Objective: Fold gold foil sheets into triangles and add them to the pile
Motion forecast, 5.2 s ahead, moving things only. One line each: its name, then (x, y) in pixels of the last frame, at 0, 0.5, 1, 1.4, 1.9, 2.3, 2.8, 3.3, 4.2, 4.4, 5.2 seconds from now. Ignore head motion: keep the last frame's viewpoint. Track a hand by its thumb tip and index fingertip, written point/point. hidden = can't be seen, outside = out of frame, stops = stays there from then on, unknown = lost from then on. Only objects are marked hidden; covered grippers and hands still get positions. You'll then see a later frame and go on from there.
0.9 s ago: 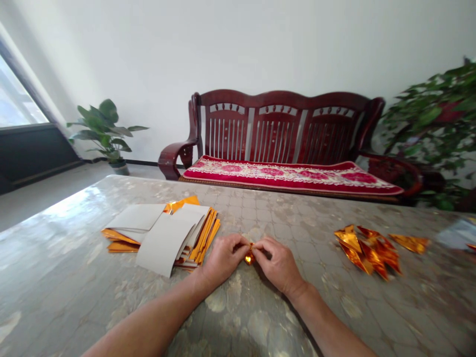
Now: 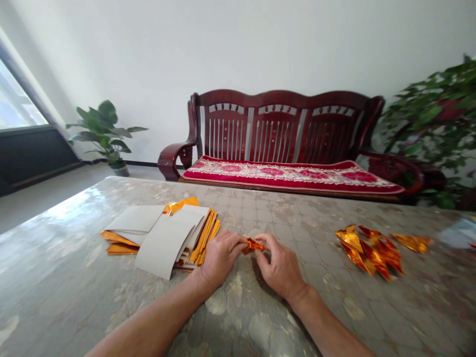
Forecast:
left hand: (245, 243)/(247, 247) (245, 245)/(249, 248) (243, 242)/(247, 244) (237, 242)/(248, 240) (239, 243)/(244, 245) (240, 242)/(244, 237) (245, 248)/(250, 249) (246, 247)/(247, 257) (244, 251)/(246, 257) (245, 242)/(247, 248) (242, 243)/(251, 248)
right hand: (258, 250)/(253, 239) (256, 249)/(251, 249) (262, 251)/(249, 246) (265, 245)/(253, 243) (264, 244)/(253, 241) (262, 246)/(254, 242) (259, 247)/(251, 244) (258, 249)/(248, 244) (257, 251)/(245, 245) (258, 245)/(249, 238) (262, 247)/(254, 247)

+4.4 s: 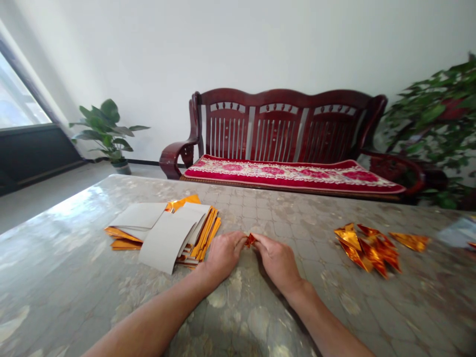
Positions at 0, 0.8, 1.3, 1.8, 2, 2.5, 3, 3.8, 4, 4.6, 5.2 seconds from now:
folded gold foil triangle: (251, 240) (250, 242) (251, 240) (250, 241) (250, 240) (250, 240) (258, 231) (365, 235) (397, 236) (425, 274) (425, 274)
gold foil sheet with white back: (172, 234) (172, 234) (172, 234) (172, 234) (172, 234) (172, 234) (172, 234) (172, 234) (167, 232) (171, 242) (177, 246)
left hand: (245, 239)/(247, 245) (242, 239)/(251, 244) (238, 240)/(251, 242) (240, 239)/(244, 243) (238, 240)/(244, 243) (238, 241)/(246, 243) (245, 243)/(249, 230) (220, 222)/(226, 221) (209, 216)/(211, 217) (190, 219)/(189, 216) (187, 215)/(188, 220)
right hand: (258, 242)/(249, 235) (262, 244)/(254, 244) (261, 244)/(255, 246) (262, 243)/(254, 245) (264, 242)/(254, 245) (264, 241)/(254, 243) (274, 235)/(265, 236) unknown

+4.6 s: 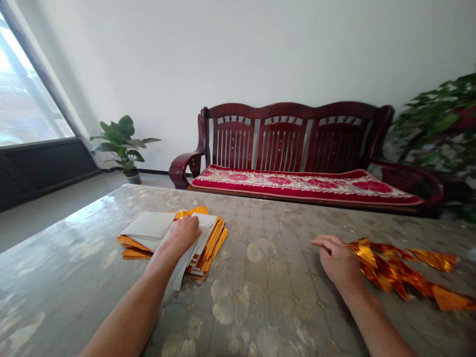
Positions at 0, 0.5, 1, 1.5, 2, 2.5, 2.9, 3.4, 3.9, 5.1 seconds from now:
gold foil sheet with white back: (178, 253) (184, 257) (250, 268) (262, 246) (265, 244) (265, 244) (265, 244) (263, 243) (264, 252) (261, 243)
left hand: (197, 230)/(196, 227) (194, 226)/(195, 230) (257, 261)/(254, 263) (271, 274)/(272, 250) (250, 254)/(251, 259) (252, 251)/(247, 257) (253, 252)/(247, 257) (245, 253)/(250, 257) (242, 249)/(255, 248) (253, 255)/(259, 255)
right hand: (324, 246)/(312, 243) (323, 247)/(311, 245) (282, 259)/(268, 236) (282, 251)/(277, 254) (278, 255)/(272, 254) (280, 254)/(280, 263) (281, 255)/(283, 263) (278, 257)/(274, 261) (281, 254)/(273, 251) (275, 266)/(271, 259)

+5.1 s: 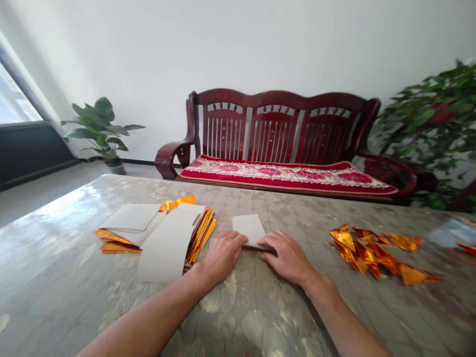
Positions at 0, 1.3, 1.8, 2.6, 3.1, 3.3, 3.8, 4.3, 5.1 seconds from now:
left hand: (241, 244)/(247, 244) (246, 243)/(237, 247) (246, 243)/(236, 247) (244, 245)/(236, 249) (244, 245)/(235, 249) (244, 245)/(235, 249) (252, 255)/(257, 254) (252, 253)/(252, 239) (245, 260)/(244, 241)
right hand: (262, 254)/(258, 247) (269, 246)/(268, 251) (270, 244)/(270, 251) (271, 246)/(272, 253) (273, 246)/(274, 251) (273, 246)/(273, 250) (273, 245)/(271, 240) (257, 250)/(250, 237) (269, 244)/(269, 229)

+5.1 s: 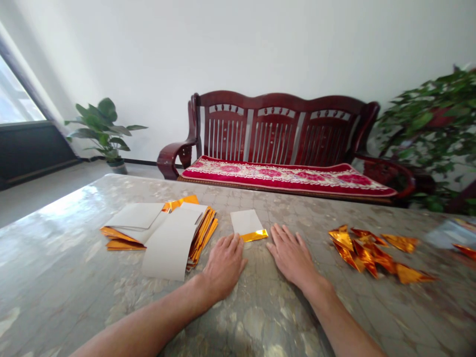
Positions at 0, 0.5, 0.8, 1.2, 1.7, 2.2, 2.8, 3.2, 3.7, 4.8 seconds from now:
gold foil sheet with white back: (248, 224) (254, 231) (249, 229) (252, 243) (252, 232) stops
left hand: (246, 259)/(245, 241) (256, 268)/(258, 255) (250, 252)/(255, 235) (246, 236)/(250, 234) (248, 242)/(249, 238) (246, 244)/(244, 250) (242, 242)/(238, 250) (241, 241)/(235, 246) (242, 242)/(235, 244) (237, 259)/(240, 256)
right hand: (270, 244)/(270, 229) (273, 236)/(271, 236) (271, 235)/(271, 223) (259, 240)/(255, 229) (264, 239)/(259, 239) (260, 246)/(259, 250) (264, 244)/(263, 247) (263, 243)/(262, 247) (262, 244)/(262, 245) (267, 250)/(260, 250)

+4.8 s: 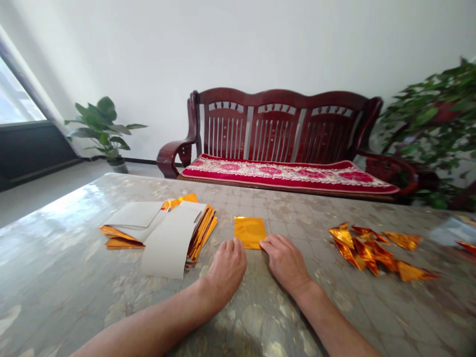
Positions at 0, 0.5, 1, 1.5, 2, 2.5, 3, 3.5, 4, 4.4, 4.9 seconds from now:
gold foil sheet with white back: (250, 232) (239, 234) (238, 239) (245, 229) (249, 233) (252, 235) stops
left hand: (236, 257)/(240, 254) (242, 262)/(247, 262) (249, 266)/(254, 265) (249, 249)/(258, 243) (246, 241)/(249, 241) (245, 246)/(243, 253) (242, 242)/(243, 246) (240, 242)/(239, 237) (242, 242)/(242, 241) (242, 259)/(248, 257) (242, 264)/(249, 253)
right hand: (267, 248)/(259, 247) (275, 240)/(269, 240) (259, 246)/(259, 246) (269, 237)/(268, 242) (260, 242)/(260, 246) (260, 246)/(262, 251) (261, 244)/(261, 247) (261, 245)/(260, 247) (261, 244)/(260, 244) (256, 251)/(252, 252) (271, 258)/(261, 252)

